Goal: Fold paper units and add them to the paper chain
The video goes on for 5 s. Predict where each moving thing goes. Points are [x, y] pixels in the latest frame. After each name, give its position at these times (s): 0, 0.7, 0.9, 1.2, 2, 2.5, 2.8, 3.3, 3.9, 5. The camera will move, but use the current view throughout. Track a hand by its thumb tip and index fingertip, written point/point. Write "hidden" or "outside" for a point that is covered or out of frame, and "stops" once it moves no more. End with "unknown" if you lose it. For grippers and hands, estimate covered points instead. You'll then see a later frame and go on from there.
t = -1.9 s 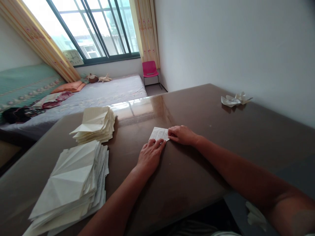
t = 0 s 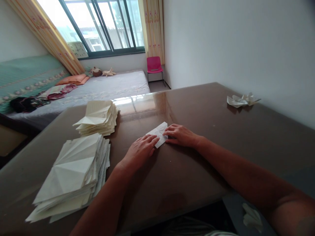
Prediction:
left hand: [152, 149]/[160, 139] [161, 146]/[165, 142] [158, 143]/[162, 139] [161, 146]/[162, 146] [158, 138]/[155, 141] [157, 138]/[156, 138] [159, 139]/[160, 135] [162, 149]/[167, 140] [168, 152]/[169, 139] [170, 152]/[171, 139]
right hand: [167, 142]/[163, 136] [166, 137]/[167, 137] [167, 136]/[166, 136] [171, 145]/[167, 139] [165, 138]/[168, 140] [165, 138]/[168, 140] [164, 139]/[167, 139] [169, 136]/[169, 139] [178, 134]/[168, 139] [175, 133]/[165, 131]

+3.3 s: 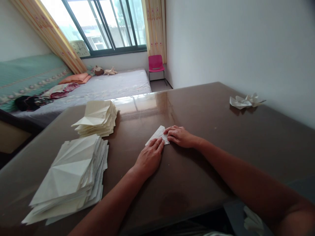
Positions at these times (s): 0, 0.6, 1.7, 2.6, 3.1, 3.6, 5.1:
small folded white printed paper: [159, 136] [158, 136] [160, 136] [161, 136] [161, 138] [162, 141] [168, 147]
left hand: [161, 152]/[166, 142] [167, 155]/[168, 141] [168, 155]/[170, 142] [158, 144]/[158, 134] [160, 148]/[160, 146] [159, 147]/[160, 143] [164, 152]/[167, 149]
right hand: [168, 138]/[168, 141] [177, 137]/[167, 142] [174, 135]/[165, 132] [164, 135]/[163, 127] [165, 135]/[160, 127] [167, 140]/[171, 139] [169, 136]/[164, 140]

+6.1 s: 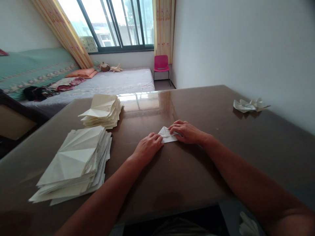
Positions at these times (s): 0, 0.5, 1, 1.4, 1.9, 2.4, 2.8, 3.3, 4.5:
left hand: [164, 145]/[162, 142] [161, 143]/[161, 143] [162, 144]/[161, 143] [163, 141]/[166, 139] [161, 140]/[164, 139] [159, 137]/[159, 140] [157, 134]/[155, 138] [157, 134]/[153, 138] [162, 137]/[170, 129]
right hand: [177, 137]/[171, 136] [173, 145]/[167, 136] [171, 139]/[172, 140] [172, 139]/[172, 138] [175, 136]/[171, 137] [176, 134]/[175, 135] [176, 131]/[176, 133] stops

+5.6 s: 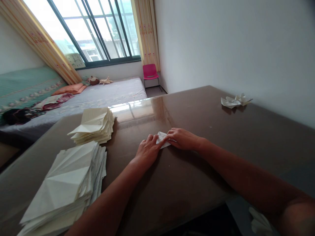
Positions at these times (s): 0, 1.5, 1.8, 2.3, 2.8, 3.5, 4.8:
small folded white printed paper: [163, 140] [166, 140] [164, 145] [163, 144] [164, 144] [164, 146] [165, 141]
left hand: [159, 147]/[168, 138] [163, 140]/[165, 137] [167, 139]/[166, 133] [166, 136]/[165, 135] [167, 134]/[164, 135] [168, 138]/[167, 137] [161, 127]/[160, 127]
right hand: [169, 141]/[166, 142] [171, 138]/[173, 136] [171, 138]/[173, 136] [170, 137]/[171, 136] [173, 135]/[172, 136] [173, 135]/[172, 133] [173, 137]/[174, 138]

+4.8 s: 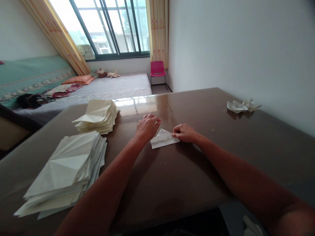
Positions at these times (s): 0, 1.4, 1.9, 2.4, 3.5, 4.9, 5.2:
left hand: [161, 124]/[161, 124] [158, 141]/[159, 142] [156, 137]/[156, 137] [153, 140]/[157, 139] [157, 139]/[155, 142] [151, 145]/[155, 141] [152, 144]/[155, 147]
right hand: [173, 135]/[174, 137] [160, 136]/[160, 136] [159, 135]/[160, 135] [157, 137]/[158, 137] [159, 138]/[158, 138] [170, 137]/[167, 138] [174, 140]/[167, 137]

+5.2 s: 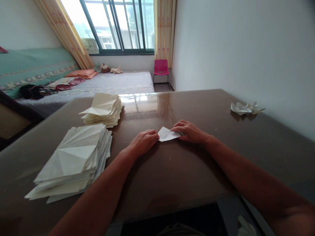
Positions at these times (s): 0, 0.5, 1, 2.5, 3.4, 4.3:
left hand: [157, 140]/[160, 142] [154, 141]/[152, 134] [157, 141]/[157, 142] [158, 137]/[153, 140] [165, 144]/[169, 138] [153, 139]/[155, 135]
right hand: [179, 137]/[171, 133] [177, 137]/[174, 136] [178, 137]/[175, 137] [175, 134]/[178, 135] [174, 130]/[173, 132] [172, 137]/[171, 139]

